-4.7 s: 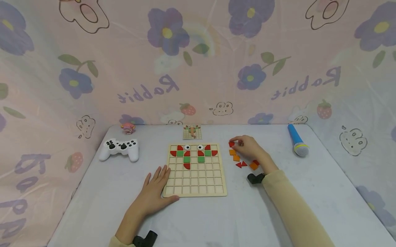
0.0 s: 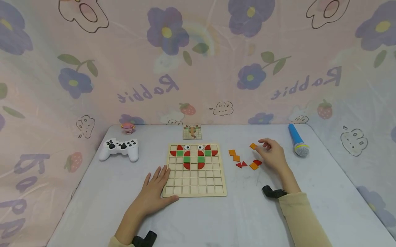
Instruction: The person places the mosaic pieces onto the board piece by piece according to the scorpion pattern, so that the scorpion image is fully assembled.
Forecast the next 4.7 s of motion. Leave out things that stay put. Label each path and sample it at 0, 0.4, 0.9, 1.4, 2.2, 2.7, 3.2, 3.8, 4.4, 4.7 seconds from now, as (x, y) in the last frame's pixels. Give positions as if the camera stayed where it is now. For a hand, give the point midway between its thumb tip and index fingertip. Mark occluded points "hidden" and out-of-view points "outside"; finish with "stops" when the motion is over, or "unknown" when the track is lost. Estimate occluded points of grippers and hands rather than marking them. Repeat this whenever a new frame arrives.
orange square mosaic piece: (253, 146) (253, 146) (253, 145) (254, 146) (250, 144) (225, 141) (198, 147) (194, 152) stops
right hand: (260, 145) (260, 147) (260, 148) (261, 148) (256, 146) (229, 143) (201, 148) (197, 153) stops

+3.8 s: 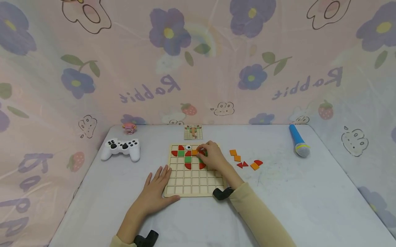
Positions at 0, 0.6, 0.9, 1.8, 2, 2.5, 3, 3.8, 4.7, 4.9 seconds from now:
right hand: (198, 153) (199, 154) (199, 154) (198, 154) (199, 152) (222, 144) (256, 152) (257, 167) stops

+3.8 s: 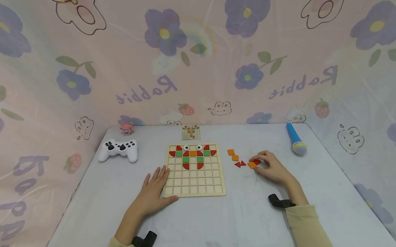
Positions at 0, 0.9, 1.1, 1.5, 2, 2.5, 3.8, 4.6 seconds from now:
orange square mosaic piece: (252, 165) (252, 163) (252, 162) (253, 161) (250, 157) (226, 152) (194, 158) (193, 159)
right hand: (255, 167) (255, 164) (255, 164) (256, 163) (253, 160) (228, 154) (194, 159) (194, 161)

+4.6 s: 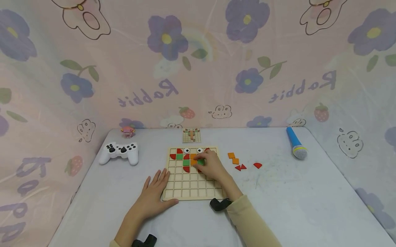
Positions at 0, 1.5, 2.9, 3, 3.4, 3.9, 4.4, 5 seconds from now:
orange square mosaic piece: (231, 155) hidden (232, 156) (231, 155) (231, 155) (230, 154) (218, 153) (194, 164)
right hand: (195, 164) (217, 149) (235, 157) (235, 157) (235, 157) (235, 156) (221, 156) (197, 166)

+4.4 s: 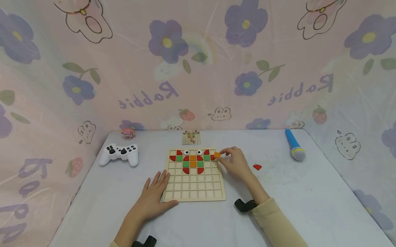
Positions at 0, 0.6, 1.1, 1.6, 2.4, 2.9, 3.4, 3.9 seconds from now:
orange square mosaic piece: (217, 154) (193, 165) (192, 169) stops
right hand: (220, 158) (196, 168) (195, 171) (196, 172) (196, 171) (202, 163) (238, 157) (243, 161)

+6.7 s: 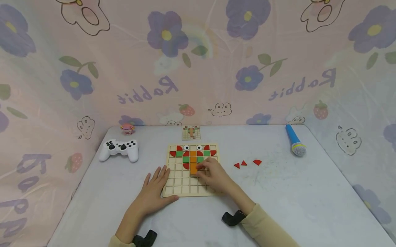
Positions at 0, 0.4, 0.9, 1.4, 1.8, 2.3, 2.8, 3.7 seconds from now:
right hand: (197, 173) (196, 176) (197, 175) (196, 176) (196, 175) (219, 160) (257, 157) (259, 163)

